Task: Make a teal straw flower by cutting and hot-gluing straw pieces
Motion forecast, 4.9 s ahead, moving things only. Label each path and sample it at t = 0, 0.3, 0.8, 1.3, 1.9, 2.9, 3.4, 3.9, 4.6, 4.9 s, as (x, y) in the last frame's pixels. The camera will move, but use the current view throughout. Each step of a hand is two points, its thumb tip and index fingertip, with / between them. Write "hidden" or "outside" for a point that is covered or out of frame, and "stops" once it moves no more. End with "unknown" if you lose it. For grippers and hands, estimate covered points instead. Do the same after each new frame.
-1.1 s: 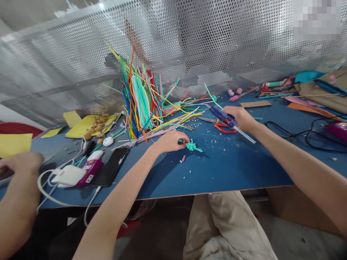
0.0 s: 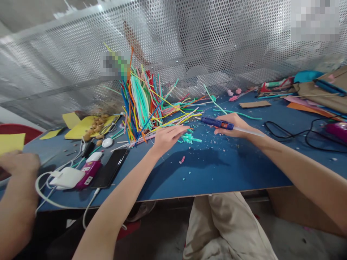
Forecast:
blue hot glue gun: (217, 123) (216, 128) (217, 131) (216, 132) (216, 132) (254, 105) (257, 108) (261, 112) stops
teal pipe cleaner flower: (189, 138) (189, 138) (189, 138) (189, 138) (189, 138) (189, 138) (189, 138) (189, 138) (196, 142) (195, 137)
short teal pipe cleaner piece: (191, 129) (187, 128) (188, 129) (188, 130) (189, 130) (192, 132) (195, 136) (196, 138) (208, 124) (208, 119)
left hand: (183, 133)/(188, 129) (182, 130)/(183, 128) (184, 132)/(183, 130) (186, 133)/(184, 131) (186, 133)/(184, 131) (187, 134)/(188, 132) (189, 137)/(192, 135) (195, 144)/(196, 142) (192, 148)/(191, 142) (190, 139)/(189, 138)
right hand: (213, 134)/(215, 130) (215, 141)/(216, 134) (215, 142)/(218, 138) (215, 143)/(219, 138) (214, 144)/(221, 139) (254, 111)/(266, 99) (242, 102)/(239, 98) (199, 142)/(196, 138) (209, 123)/(206, 123) (211, 118)/(209, 118)

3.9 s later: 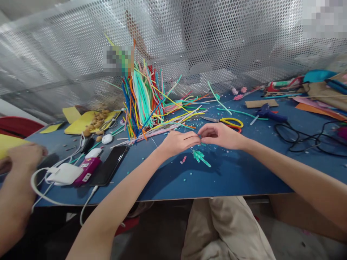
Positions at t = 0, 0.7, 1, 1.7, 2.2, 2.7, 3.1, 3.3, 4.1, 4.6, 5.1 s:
teal pipe cleaner flower: (199, 156) (199, 142) (197, 136) (198, 132) (199, 133) (199, 134) (198, 134) (197, 131) stops
short teal pipe cleaner piece: (199, 137) (212, 123) (213, 118) hidden hidden hidden hidden hidden hidden hidden hidden
left hand: (198, 144)/(198, 142) (194, 148)/(193, 142) (193, 138)/(191, 137) (193, 135)/(192, 133) stops
right hand: (203, 142)/(199, 138) (213, 123)/(210, 122) (216, 117)/(213, 117) (208, 133)/(208, 132) (209, 135)/(208, 136) (209, 134)/(208, 136) (209, 135)/(208, 136) (209, 136)/(209, 134) (209, 131)/(209, 132) (209, 135)/(210, 131) (210, 130)/(211, 132)

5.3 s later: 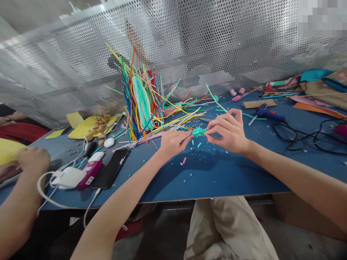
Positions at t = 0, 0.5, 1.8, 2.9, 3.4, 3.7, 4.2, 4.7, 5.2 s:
right hand: (209, 131)/(210, 134) (209, 131)/(210, 134) (209, 131)/(210, 134) (208, 131)/(207, 131) (213, 126)/(208, 125) (211, 127)/(208, 128) (208, 130)/(208, 128) (206, 131)/(206, 132) (206, 132)/(207, 135)

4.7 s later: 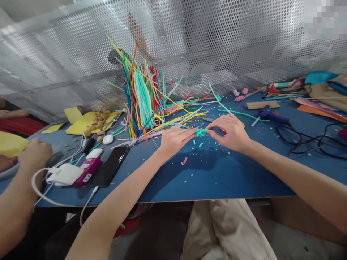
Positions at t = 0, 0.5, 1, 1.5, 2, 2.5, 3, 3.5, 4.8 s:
red and yellow scissors: (223, 128) (223, 128) (223, 125) (222, 119) (229, 108) (223, 128) (222, 133) (223, 132) (221, 122)
teal pipe cleaner flower: (201, 133) (201, 133) (198, 130) (197, 127) (194, 126) (193, 126) (194, 128) stops
left hand: (195, 137)/(197, 131) (195, 137)/(198, 132) (192, 134)/(192, 129) (191, 132)/(191, 129) (188, 130)/(187, 128) (186, 130)/(186, 130) (187, 131)/(187, 130) (187, 131)/(187, 131) (189, 133)/(191, 129)
right hand: (209, 131)/(209, 131) (209, 132)/(211, 135) (226, 128)/(226, 122) (225, 125)/(232, 128) (222, 121)/(226, 119) (219, 141)/(224, 131) (218, 146)/(224, 135) (216, 144)/(225, 135) (214, 126)/(229, 126)

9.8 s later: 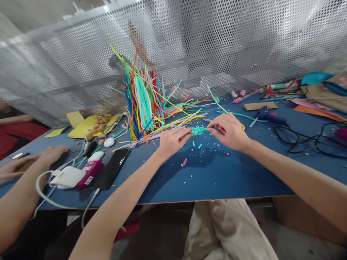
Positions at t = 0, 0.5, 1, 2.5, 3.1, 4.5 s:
right hand: (210, 129)/(210, 130) (208, 133)/(207, 126) (207, 134)/(208, 137) stops

